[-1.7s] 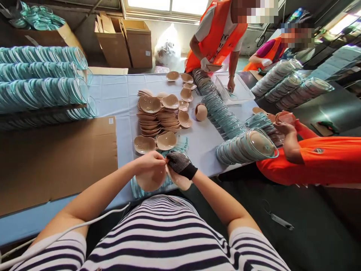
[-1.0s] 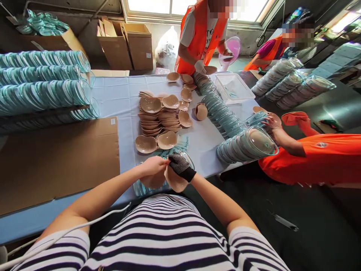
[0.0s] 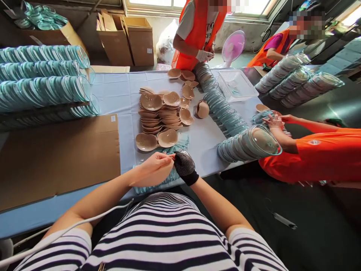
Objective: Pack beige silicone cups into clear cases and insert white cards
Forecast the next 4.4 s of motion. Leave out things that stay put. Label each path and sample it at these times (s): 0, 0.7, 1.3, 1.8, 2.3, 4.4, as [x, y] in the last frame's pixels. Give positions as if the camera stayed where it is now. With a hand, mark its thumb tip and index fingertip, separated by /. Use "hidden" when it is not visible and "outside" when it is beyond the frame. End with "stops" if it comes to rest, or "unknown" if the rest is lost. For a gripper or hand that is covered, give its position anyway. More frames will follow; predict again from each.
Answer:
beige silicone cup pair: [155, 172] [159, 178] [161, 164] [159, 162] [162, 163] [167, 164]
right hand: [171, 159]/[167, 158] [169, 158]/[164, 158] [178, 148]/[173, 148] [169, 162]/[169, 149] [173, 159]/[168, 146] unknown

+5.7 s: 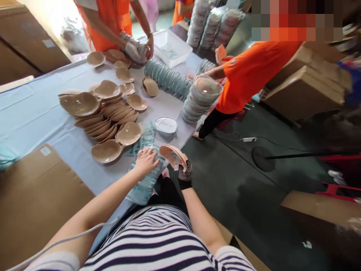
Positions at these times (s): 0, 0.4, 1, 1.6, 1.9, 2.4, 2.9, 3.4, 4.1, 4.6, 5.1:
beige silicone cup pair: [174, 155] [170, 153] [167, 159] [166, 166] [161, 161] [162, 164] hidden hidden hidden hidden hidden
left hand: [159, 159]/[158, 156] [159, 160]/[157, 158] [157, 158]/[157, 160] [157, 163]/[160, 150] [159, 168]/[159, 151] [159, 169]/[160, 151] [159, 168]/[162, 161] [160, 165]/[161, 162] [160, 167]/[157, 166] [160, 170]/[155, 166] [160, 168]/[159, 159]
right hand: [181, 161]/[182, 154] [173, 160]/[175, 150] [173, 166]/[174, 156] [171, 173]/[170, 163] [164, 164]/[164, 158] [165, 167]/[164, 165] [163, 168]/[163, 163] [165, 166]/[164, 167] [163, 170]/[162, 171] [158, 176]/[156, 168] [167, 167]/[167, 164]

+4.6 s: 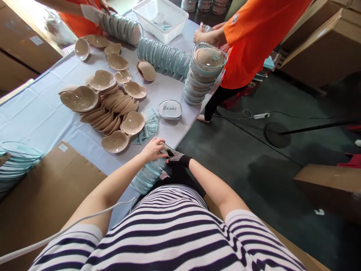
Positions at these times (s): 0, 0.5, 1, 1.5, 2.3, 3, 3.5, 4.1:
beige silicone cup pair: [125, 133] [125, 133] [125, 133] [125, 133] [117, 138] [116, 174] [151, 185] [145, 179]
row of clear teal-edged cases: [151, 170] [152, 170] [150, 171] [145, 150] stops
left hand: [167, 155]/[162, 152] [166, 153]/[165, 146] [166, 156]/[165, 144] [153, 155]/[155, 138] [139, 135]/[134, 134] [135, 158]/[131, 166] [145, 173]/[147, 176] [146, 170]/[151, 173]
right hand: [166, 161]/[163, 154] [174, 153]/[174, 149] [170, 154]/[170, 145] [169, 139]/[167, 136] unknown

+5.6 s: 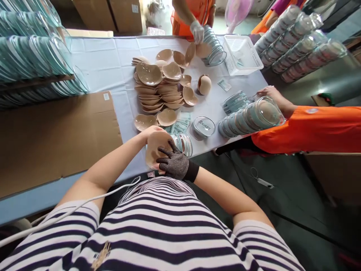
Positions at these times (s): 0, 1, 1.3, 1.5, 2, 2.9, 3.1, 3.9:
beige silicone cup pair: [159, 149] [158, 140] [162, 137] [161, 137] [180, 131] [200, 156] [199, 157] [189, 155]
white and teal card: hidden [181, 112] [180, 103] [162, 136] [176, 131] [196, 156] [196, 156] hidden
left hand: [169, 134]/[167, 137] [155, 134]/[159, 135] [155, 130]/[160, 133] [155, 127]/[164, 131] [179, 136]/[179, 132] [178, 153]/[182, 147] [179, 154]/[180, 148] [178, 154]/[176, 149]
right hand: [160, 170]/[157, 165] [184, 117]/[183, 117] [184, 108]/[182, 108] [168, 137]/[166, 139] [183, 140]/[179, 138] [201, 163]/[201, 163] [200, 163]/[200, 162] [190, 162]/[195, 156]

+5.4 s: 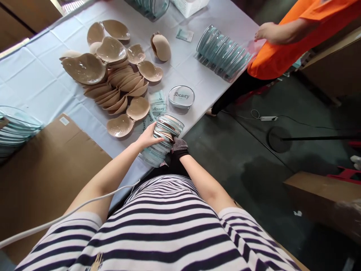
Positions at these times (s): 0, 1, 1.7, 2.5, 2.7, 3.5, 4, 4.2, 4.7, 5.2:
beige silicone cup pair: [129, 117] [129, 117] [129, 117] [129, 117] [129, 117] [131, 122] [135, 111] [135, 121] [121, 182] [109, 197]
row of clear teal-edged cases: [161, 140] [161, 140] [160, 140] [157, 139] [156, 135] stops
left hand: [163, 140]/[157, 122] [162, 138]/[165, 133] [162, 141]/[166, 135] [163, 143]/[165, 140] [163, 143]/[166, 140] [141, 122]/[133, 114] [127, 114]/[130, 119] [133, 116]/[136, 124] [118, 170]/[121, 172] [114, 172]/[122, 174]
right hand: [170, 139]/[169, 138] [171, 137]/[169, 137] [173, 142]/[175, 137] [166, 142]/[164, 140] [163, 114]/[161, 113] [137, 105]/[139, 107] [137, 103]/[131, 102] [135, 119]/[138, 119] [119, 159]/[122, 160] [120, 170]/[115, 164]

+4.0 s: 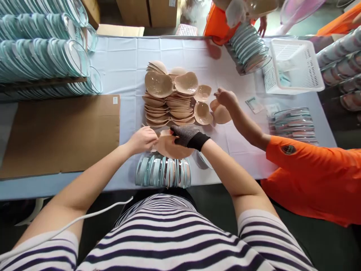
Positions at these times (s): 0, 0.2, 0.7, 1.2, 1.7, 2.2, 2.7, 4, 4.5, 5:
beige silicone cup pair: [165, 144] [158, 159] [104, 200] [84, 210] [100, 206] [124, 182] [127, 189] [131, 171] [138, 181] hidden
white and teal card: hidden hidden hidden hidden hidden hidden hidden [152, 148] [138, 190] hidden
left hand: [158, 141]/[156, 144] [160, 156]/[157, 161] [112, 186]/[112, 189] [107, 193]/[111, 194] [122, 192]/[125, 195] [132, 171]/[132, 171] unknown
right hand: [171, 139]/[168, 134] [159, 155]/[161, 155] [120, 176]/[122, 177] [112, 190]/[114, 179] [128, 185]/[128, 179] [122, 193]/[119, 186] [138, 186]/[146, 171] [160, 149]/[159, 149] [136, 193]/[147, 179] unknown

